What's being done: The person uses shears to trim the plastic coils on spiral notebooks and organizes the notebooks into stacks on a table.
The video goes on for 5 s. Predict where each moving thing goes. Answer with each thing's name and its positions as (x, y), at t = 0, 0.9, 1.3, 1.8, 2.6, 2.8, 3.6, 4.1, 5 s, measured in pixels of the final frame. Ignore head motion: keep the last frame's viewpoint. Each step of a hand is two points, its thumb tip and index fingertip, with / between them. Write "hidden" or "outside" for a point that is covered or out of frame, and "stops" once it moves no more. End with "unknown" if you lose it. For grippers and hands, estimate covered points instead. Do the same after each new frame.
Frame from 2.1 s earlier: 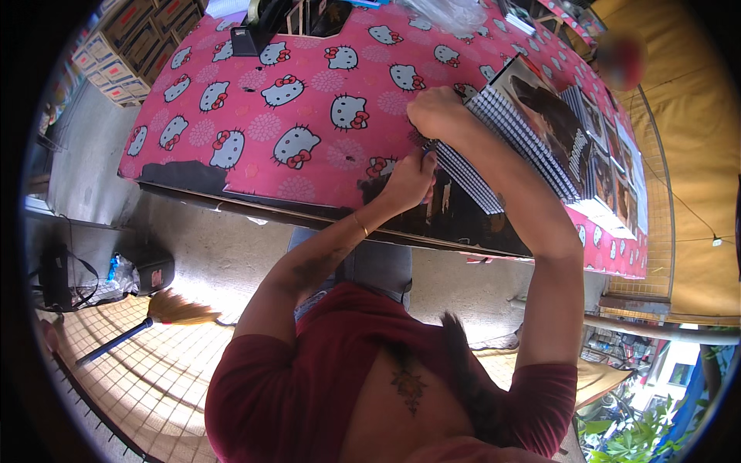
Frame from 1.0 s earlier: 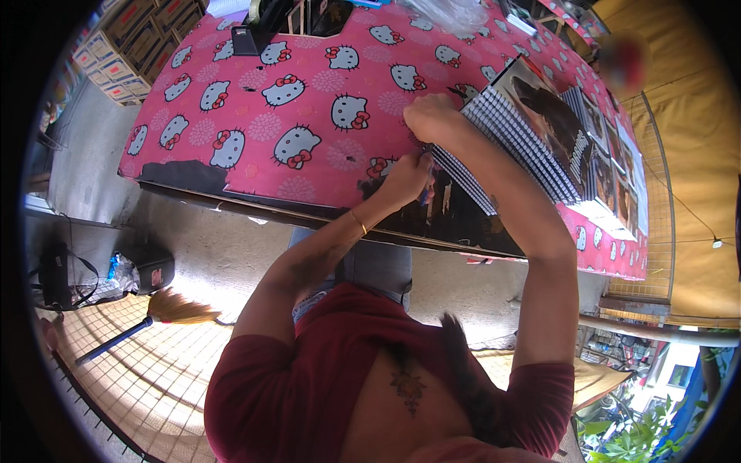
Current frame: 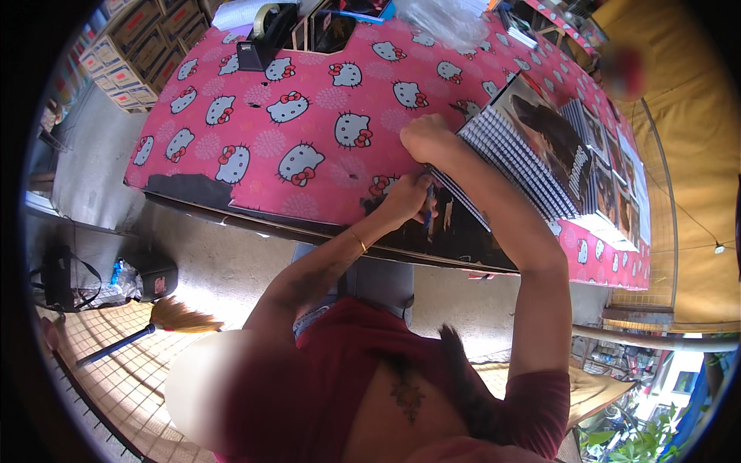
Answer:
blue-handled cutting shears: (428, 199) (424, 197) (425, 199) (407, 198) (346, 107) (342, 106) (420, 131) (464, 155) (459, 160)
left hand: (426, 177)/(433, 186) (424, 175)/(427, 188) (424, 177)/(432, 188) (415, 167)/(414, 185) (351, 104)/(353, 114) (347, 104)/(349, 115) (412, 112)/(420, 113) (445, 135)/(459, 140) (444, 140)/(454, 142)
right hand: (416, 147)/(414, 142) (415, 151)/(412, 148) (411, 153)/(409, 151) (387, 137)/(388, 128) outside (428, 28)/(436, 26) (522, 139)/(507, 75) (499, 135)/(489, 104) (491, 139)/(477, 108)

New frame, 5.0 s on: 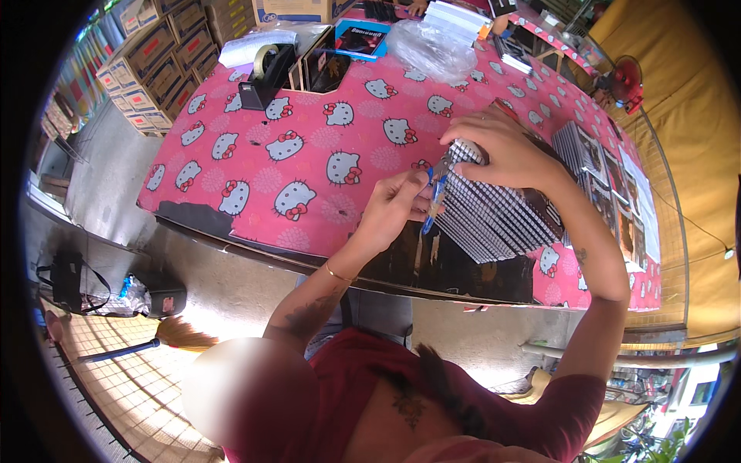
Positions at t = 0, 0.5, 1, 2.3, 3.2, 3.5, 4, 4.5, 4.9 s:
blue-handled cutting shears: (437, 194) (433, 198) (426, 199) (420, 207) (418, 195) (418, 216) (415, 205) (413, 203) (408, 219)
left hand: (420, 175)/(433, 177) (419, 179)/(431, 185) (414, 180)/(422, 186) (412, 197)/(418, 208) (418, 200)/(417, 180) (404, 207)/(416, 210) (419, 209)/(413, 191) (414, 206)/(408, 188) (402, 207)/(408, 209)

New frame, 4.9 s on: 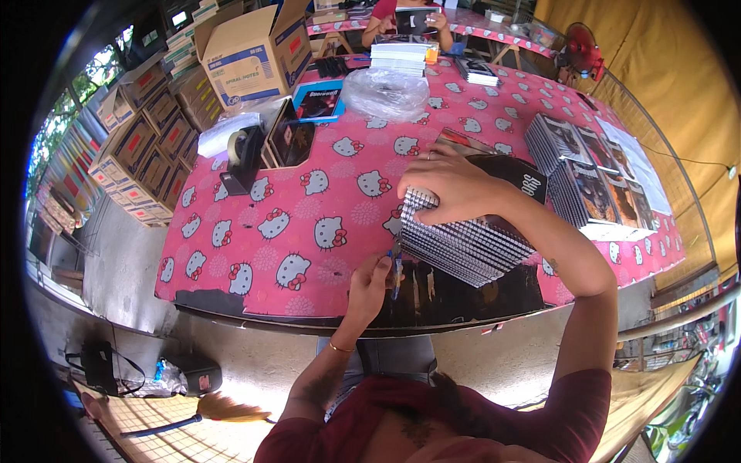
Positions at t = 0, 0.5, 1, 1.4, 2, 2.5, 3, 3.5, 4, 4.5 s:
tall stack of spiral notebooks with dark dog cover: (469, 220) (467, 227) (458, 225) (455, 229) stops

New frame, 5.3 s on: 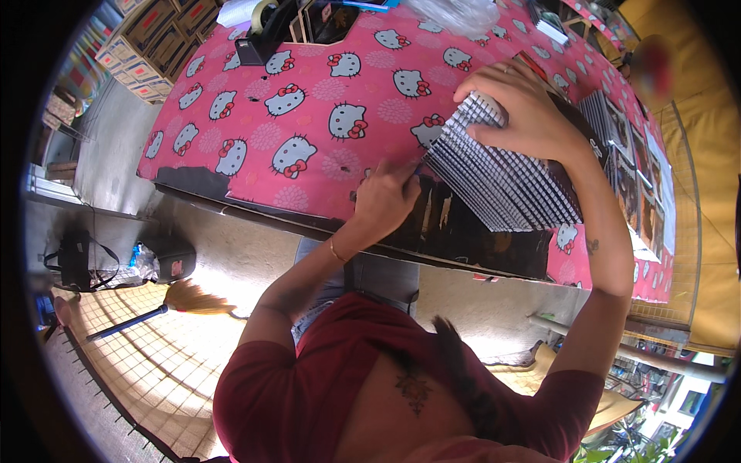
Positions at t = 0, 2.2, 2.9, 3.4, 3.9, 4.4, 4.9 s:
blue-handled cutting shears: (415, 174) (407, 188) (392, 172) (324, 128) (324, 128) (323, 133) (450, 128)
tall stack of spiral notebooks with dark dog cover: (507, 160) (517, 158) (531, 151) (511, 145) (520, 150) (519, 125) (514, 138)
left hand: (408, 169)/(409, 178) (403, 166)/(406, 183) (388, 172)/(389, 161) (456, 176)/(449, 173) (460, 67)/(464, 74) (322, 151)/(310, 119) (456, 103)/(464, 114)
right hand: (482, 129)/(469, 98) (480, 129)/(469, 99) (672, 68)/(650, 29) (537, 188)/(522, 188) (480, 220)/(469, 208) (450, 167)/(443, 153) (443, 47)/(448, 41)

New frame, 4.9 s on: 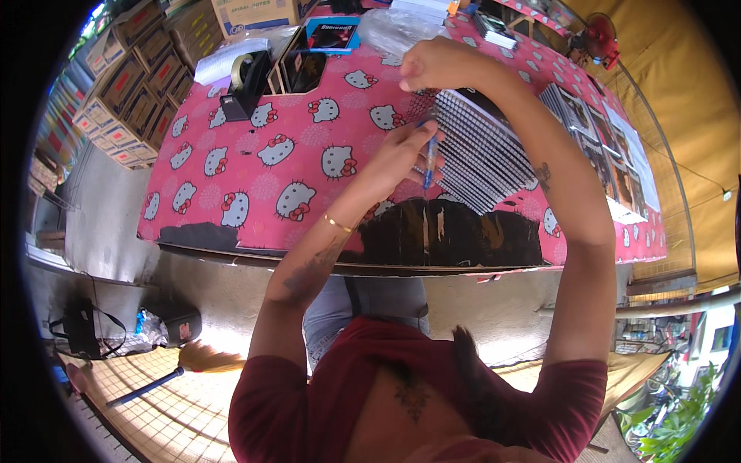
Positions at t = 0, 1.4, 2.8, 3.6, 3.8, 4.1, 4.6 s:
blue-handled cutting shears: (431, 150) (436, 135) (429, 145) (427, 154) stops
left hand: (431, 129)/(438, 136) (434, 116)/(441, 129) (428, 125)/(434, 136) (426, 141)/(430, 156) (426, 134)/(430, 147) (424, 135)/(429, 146) (423, 139)/(428, 153)
right hand: (411, 82)/(413, 75) (417, 89)/(421, 81) (416, 101)/(426, 89) (409, 101)/(419, 91) (413, 108)/(418, 96) (410, 111)/(420, 101) (420, 106)/(418, 104)

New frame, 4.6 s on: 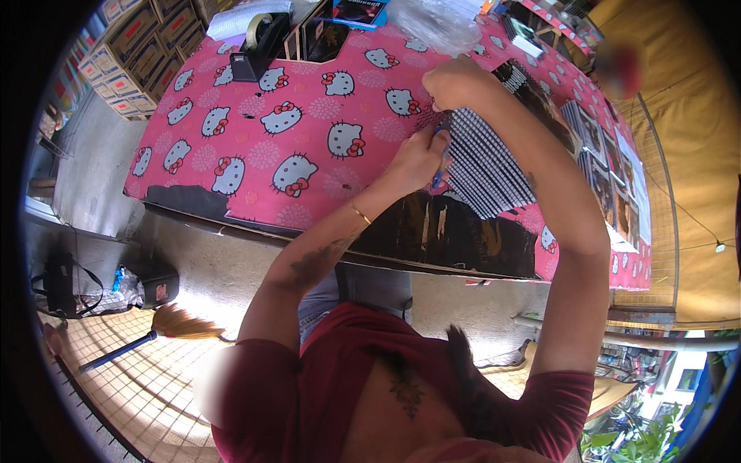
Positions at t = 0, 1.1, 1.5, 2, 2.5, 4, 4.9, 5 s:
blue-handled cutting shears: (441, 147) (433, 161) (429, 161) (429, 166) (428, 167) (424, 176) stops
left hand: (443, 133)/(444, 148) (436, 149)/(435, 161) (434, 144)/(434, 156) (431, 147)/(431, 158) (429, 147)/(431, 158) (426, 157)/(425, 169) (423, 166)/(423, 179) (422, 161)/(424, 176)
right hand: (445, 98)/(443, 96) (436, 104)/(429, 101) (434, 115)/(430, 111) (430, 112)/(425, 109) (428, 115)/(423, 112) (422, 127)/(416, 121) stops

